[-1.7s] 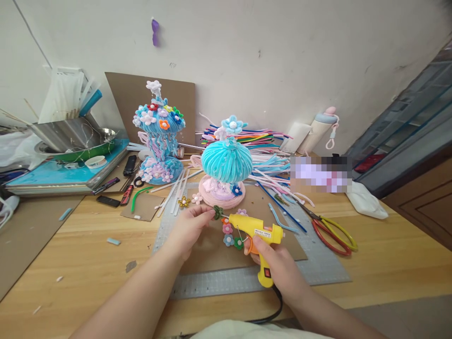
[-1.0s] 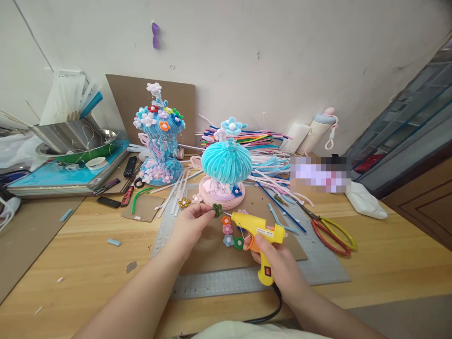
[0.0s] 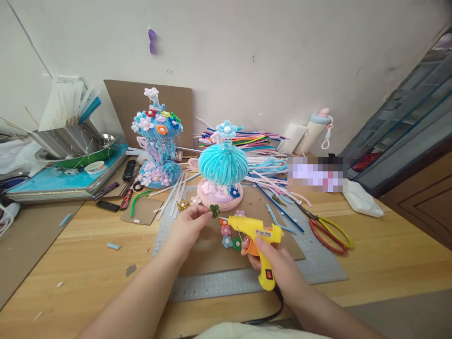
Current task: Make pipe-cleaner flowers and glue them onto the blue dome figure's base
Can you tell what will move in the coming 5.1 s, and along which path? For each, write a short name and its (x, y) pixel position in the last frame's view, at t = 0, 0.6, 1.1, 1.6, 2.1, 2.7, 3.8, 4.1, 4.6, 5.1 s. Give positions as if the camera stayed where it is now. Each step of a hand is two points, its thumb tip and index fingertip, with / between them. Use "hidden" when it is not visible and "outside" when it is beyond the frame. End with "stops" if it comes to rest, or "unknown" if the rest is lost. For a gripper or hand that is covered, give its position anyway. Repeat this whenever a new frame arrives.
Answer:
yellow hot glue gun: (260, 235) (320, 247) (320, 242) (314, 241) (306, 241) (302, 241) (285, 238) (297, 267) stops
dark green pipe-cleaner flower: (215, 210) (208, 193) stops
left hand: (215, 212)/(212, 214) (208, 199)/(208, 202) (207, 194)/(207, 196) (210, 192)/(205, 194) (211, 194)/(204, 196) (197, 196)/(206, 193) (201, 203)/(211, 198) (201, 207)/(211, 198) (197, 197)/(206, 194) (201, 202)/(209, 202)
right hand: (255, 236)/(245, 247) (299, 237)/(285, 241) (297, 235)/(282, 241) (294, 236)/(280, 242) (289, 236)/(277, 242) (287, 237)/(274, 242) (287, 233)/(300, 264) (266, 219)/(259, 227) (226, 211)/(213, 199) (223, 211)/(206, 201)

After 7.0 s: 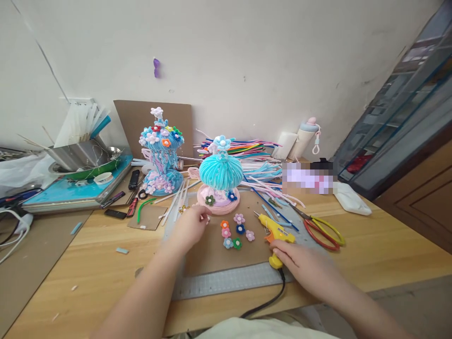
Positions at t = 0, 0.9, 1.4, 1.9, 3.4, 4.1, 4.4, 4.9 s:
yellow hot glue gun: (276, 234) (303, 204) (340, 188) hidden (256, 209) stops
light blue pipe-cleaner flower: (228, 243) (228, 243) (228, 243) (230, 243) (237, 227) (231, 223) (231, 226) (232, 233)
left hand: (204, 219)/(211, 216) (221, 222)/(224, 225) (226, 277)/(227, 295) (227, 252)/(226, 248) (236, 234)/(238, 237) (230, 223)/(226, 226) (227, 229)/(227, 231) (230, 228)/(230, 228)
right hand: (279, 249)/(272, 251) (291, 214)/(293, 211) (336, 187)/(330, 190) unknown

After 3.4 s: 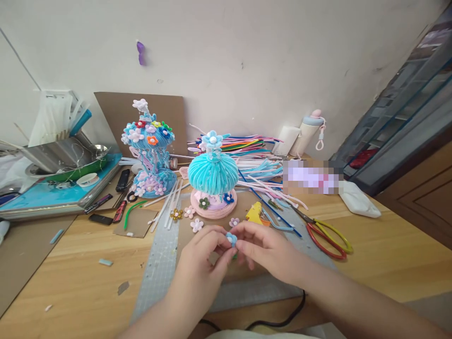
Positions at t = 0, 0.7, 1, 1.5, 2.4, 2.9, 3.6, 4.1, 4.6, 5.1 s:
light blue pipe-cleaner flower: (232, 240) (225, 234) (225, 236) (226, 246) (228, 247) (226, 242) (228, 248) (227, 249) (228, 244) (223, 238)
left hand: (230, 250)/(232, 253) (223, 235)/(219, 237) (221, 240)/(221, 243) (224, 241)/(224, 240) (224, 250)/(228, 250) (222, 249)/(226, 249) (220, 256)/(228, 255) (220, 256)/(226, 255) (222, 248)/(227, 242) (224, 240)/(222, 239)
right hand: (235, 240)/(230, 240) (220, 239)/(223, 238) (221, 241)/(223, 241) (221, 246)/(224, 250) (226, 242)/(231, 249) (226, 242)/(227, 248) (226, 247)/(230, 252) (226, 248)/(231, 252) (223, 249)/(230, 250) (224, 242)/(225, 246)

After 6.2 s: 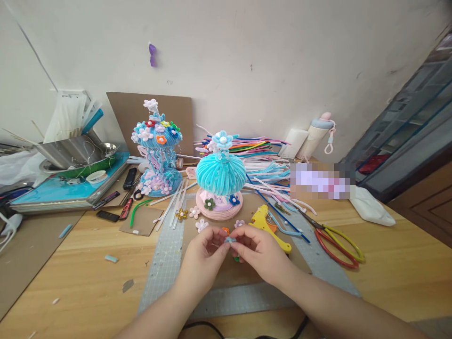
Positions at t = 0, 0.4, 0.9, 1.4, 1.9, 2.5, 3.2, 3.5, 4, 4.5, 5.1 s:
yellow hot glue gun: (262, 220) (262, 220) (262, 220) (262, 220) (262, 220) (262, 220) (282, 202) (289, 215) (274, 248) (278, 251) (283, 255)
light blue pipe-cleaner flower: (230, 240) (230, 240) (230, 242) (229, 240) (229, 241) (226, 237) (226, 240) (231, 242) (241, 257) (237, 248) (228, 236)
left hand: (231, 243)/(229, 240) (229, 244)/(231, 245) (230, 246)/(230, 246) (234, 241)/(228, 240) (234, 244)/(228, 246) (228, 236)/(226, 230) (227, 240)/(223, 239) (235, 253)/(230, 241) (243, 259)/(241, 257) (239, 251)/(232, 252) (228, 239)/(224, 242)
right hand: (229, 243)/(229, 241) (230, 242)/(232, 243) (232, 244)/(230, 249) (229, 241)/(229, 239) (232, 244)/(231, 248) (252, 223)/(247, 227) (283, 222)/(281, 207) (283, 227)/(280, 226) (247, 255)/(247, 249) unknown

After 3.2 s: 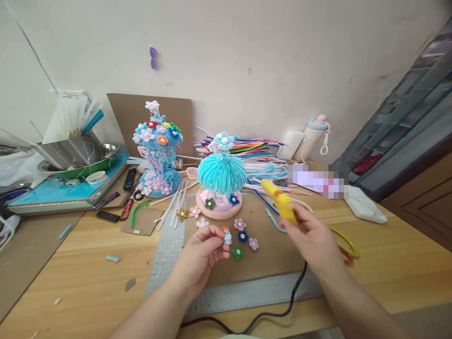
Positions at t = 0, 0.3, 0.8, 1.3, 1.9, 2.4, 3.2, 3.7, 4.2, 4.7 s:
yellow hot glue gun: (280, 201) (287, 212) (274, 243) (278, 247) (282, 250) (282, 250) (286, 262) (286, 225) (281, 225) (286, 224)
light blue pipe-cleaner flower: (227, 237) (232, 239) (242, 253) (238, 244) (229, 233) (229, 233) (227, 233) (219, 228) (224, 226) (236, 227)
left hand: (228, 238)/(224, 236) (236, 249)/(231, 238) (244, 255)/(242, 253) (240, 247)/(233, 249) (229, 236)/(225, 239) (232, 236)/(225, 240) (231, 235)/(224, 239) (220, 230)/(216, 234) (221, 232)/(221, 233) (231, 241)/(234, 237)
right hand: (281, 219)/(279, 205) (281, 223)/(278, 223) (248, 251)/(248, 245) unknown

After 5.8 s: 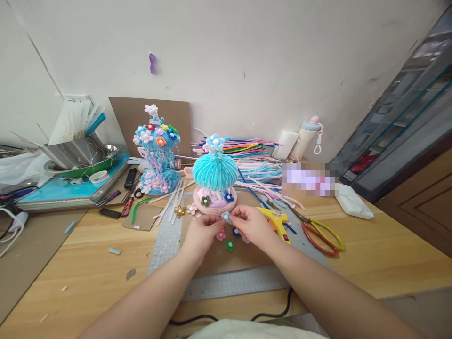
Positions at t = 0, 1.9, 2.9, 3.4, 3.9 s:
yellow hot glue gun: (275, 220) (275, 220) (275, 220) (274, 219) (293, 200)
light blue pipe-cleaner flower: (227, 217) hidden (223, 201) stops
left hand: (230, 220)/(226, 224) (217, 209)/(219, 212) (208, 229)/(211, 219) (192, 321)/(187, 319) (153, 278)/(162, 274)
right hand: (229, 217)/(232, 221) (235, 222)/(227, 223) (242, 220)/(235, 221) (272, 223)/(284, 234) (291, 206)/(288, 211)

